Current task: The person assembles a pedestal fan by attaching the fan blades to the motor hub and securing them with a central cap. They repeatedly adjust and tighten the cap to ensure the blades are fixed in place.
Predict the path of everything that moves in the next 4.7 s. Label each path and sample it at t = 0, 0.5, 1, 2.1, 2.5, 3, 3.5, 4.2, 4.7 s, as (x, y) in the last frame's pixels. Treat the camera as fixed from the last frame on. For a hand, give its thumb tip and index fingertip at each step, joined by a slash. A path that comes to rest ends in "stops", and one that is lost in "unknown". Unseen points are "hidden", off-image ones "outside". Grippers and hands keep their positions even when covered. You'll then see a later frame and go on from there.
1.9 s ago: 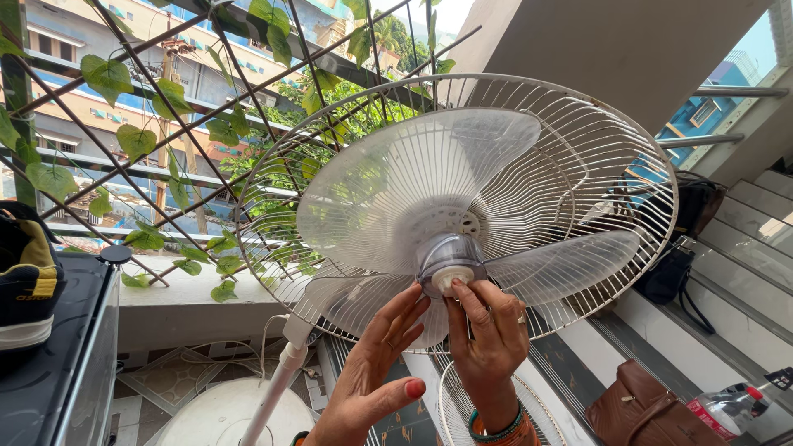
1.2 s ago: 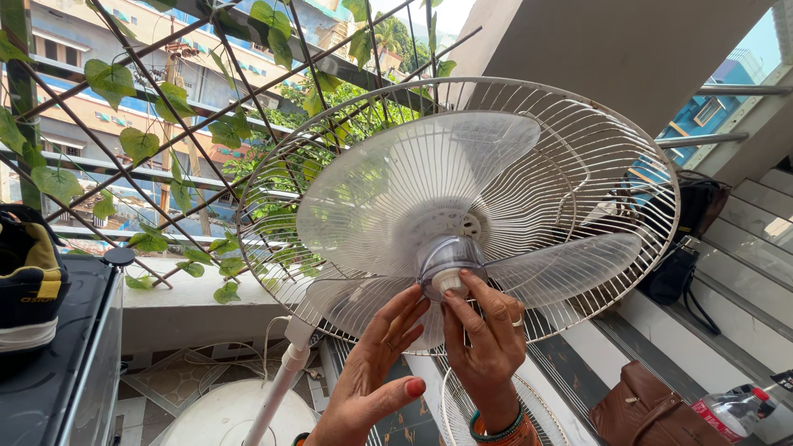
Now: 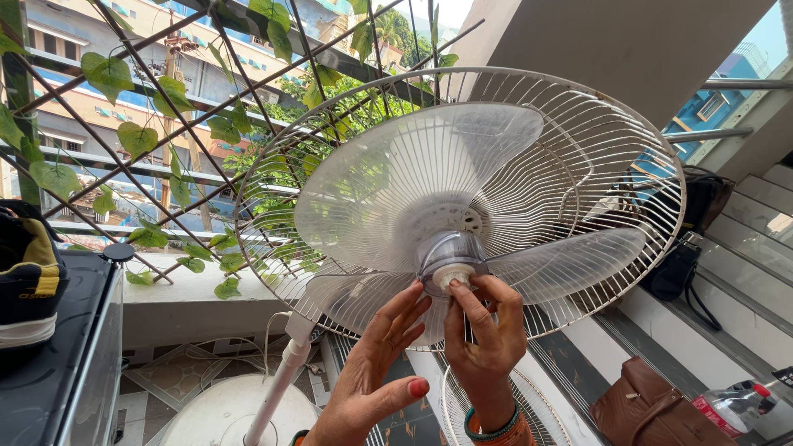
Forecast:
white round fan blade cap: (455, 278) (448, 278) (451, 294) (418, 369) hidden hidden hidden (420, 339) (415, 331)
translucent three-blade fan propeller: (451, 255) (445, 257) (445, 267) (456, 286) (463, 291) (452, 284) (456, 282) stops
left hand: (419, 382)/(412, 290) (420, 382)/(410, 290) (433, 313)/(450, 290) (442, 349)/(436, 345) (463, 335)/(468, 294) (451, 323)/(450, 285) (448, 317)/(452, 281) (425, 351)/(436, 316) (426, 356)/(419, 331)
right hand: (447, 297)/(456, 283) (446, 294)/(455, 289) (452, 315)/(475, 307) (495, 344)/(499, 320) (496, 346)/(490, 321) (479, 353)/(486, 322) (482, 355)/(488, 324) (477, 347)/(482, 322) (541, 364)/(563, 342)

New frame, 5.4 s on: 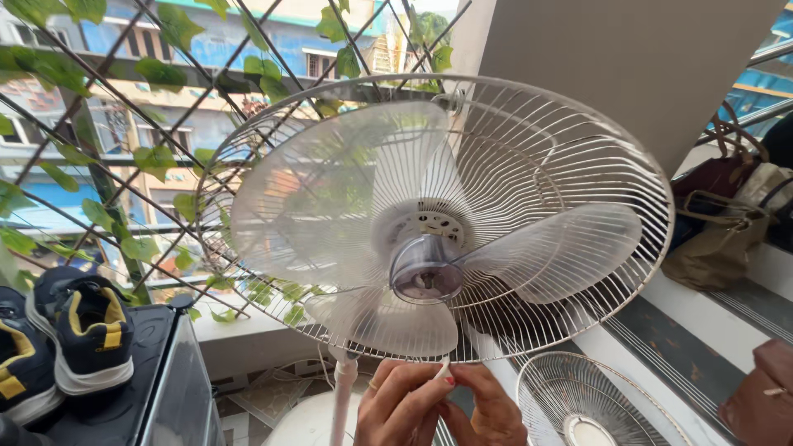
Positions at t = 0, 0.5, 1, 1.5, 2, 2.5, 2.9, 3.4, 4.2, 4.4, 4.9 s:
white round fan blade cap: (444, 370) outside outside (454, 396) (445, 377) (458, 324) (417, 286) (412, 282) (426, 279) (421, 278) (420, 281)
translucent three-blade fan propeller: (425, 268) (425, 268) (425, 268) (425, 268) (425, 268) (425, 268) (409, 261) stops
left hand: (451, 391)/(449, 373) (430, 381)/(426, 376) (415, 376)/(416, 355) (432, 405)/(420, 382) (450, 410)/(433, 389) (414, 377)/(403, 316) (375, 383)/(393, 302) (363, 382)/(394, 303) (357, 379)/(395, 302) stops
right hand: (442, 396)/(454, 366) (458, 381)/(443, 369) (473, 407)/(434, 408) (503, 343)/(455, 381) (499, 377)/(465, 361) (453, 346)/(471, 322) (419, 300)/(412, 287) (410, 296)/(410, 277) (412, 295)/(443, 286) (410, 295)/(434, 282) (416, 302)/(398, 279)

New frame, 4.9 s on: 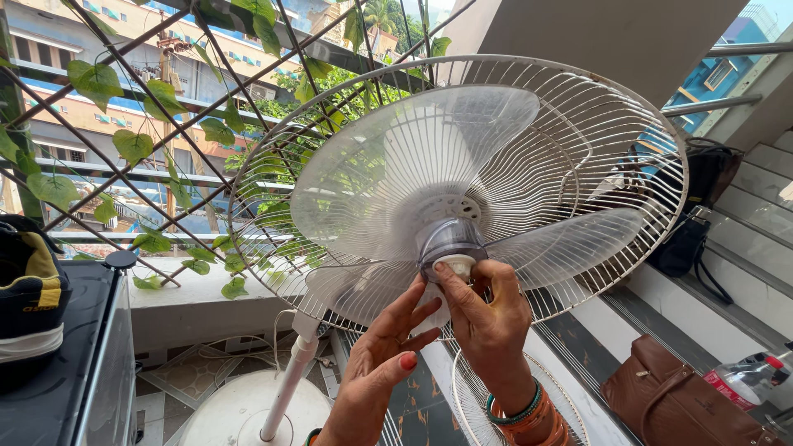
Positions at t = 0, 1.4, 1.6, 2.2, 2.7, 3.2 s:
right hand: (444, 286)/(441, 264) (445, 287)/(444, 277) (447, 282)/(453, 275) (449, 286)/(463, 287) (441, 286)/(482, 281) (447, 287)/(447, 279)

